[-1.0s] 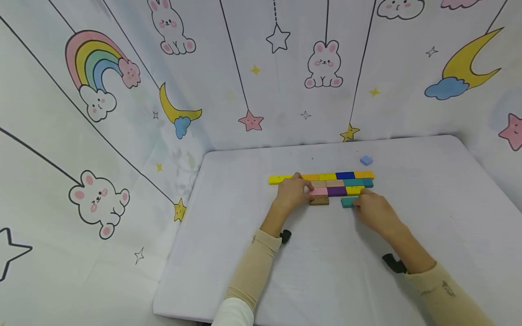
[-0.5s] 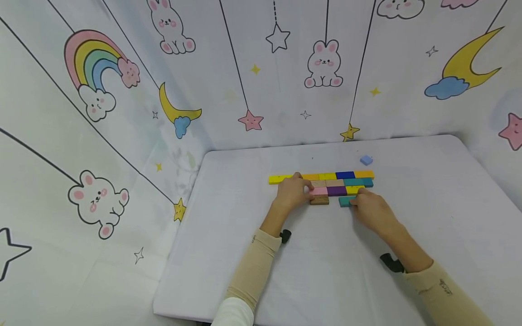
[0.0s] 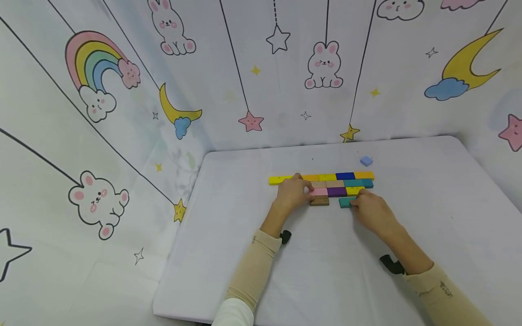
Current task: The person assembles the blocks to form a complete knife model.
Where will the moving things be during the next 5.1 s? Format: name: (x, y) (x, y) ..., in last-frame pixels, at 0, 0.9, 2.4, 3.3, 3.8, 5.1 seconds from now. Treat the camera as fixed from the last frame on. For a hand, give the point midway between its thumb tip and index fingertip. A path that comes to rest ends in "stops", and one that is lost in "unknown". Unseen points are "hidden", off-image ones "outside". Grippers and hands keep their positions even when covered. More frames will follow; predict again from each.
teal rectangular block: (348, 203) (343, 202) (337, 200) stops
right hand: (356, 206) (352, 204) (345, 202) (354, 189) (372, 169) (374, 164)

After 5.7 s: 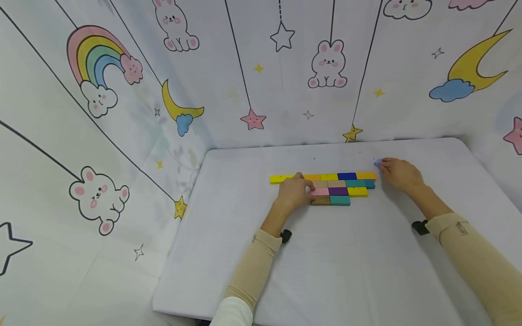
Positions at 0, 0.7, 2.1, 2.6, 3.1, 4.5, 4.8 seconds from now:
small light blue block: (378, 163) (384, 171) (387, 187) (384, 193) (382, 195) (370, 202) (366, 202)
right hand: (384, 167) (391, 175) (394, 188) (391, 195) (389, 197) (376, 205) (372, 205)

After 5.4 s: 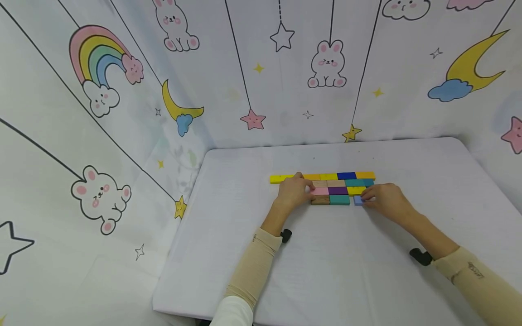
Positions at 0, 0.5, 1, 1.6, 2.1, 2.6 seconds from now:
right hand: (366, 203) (362, 202) (359, 201) (354, 203) stops

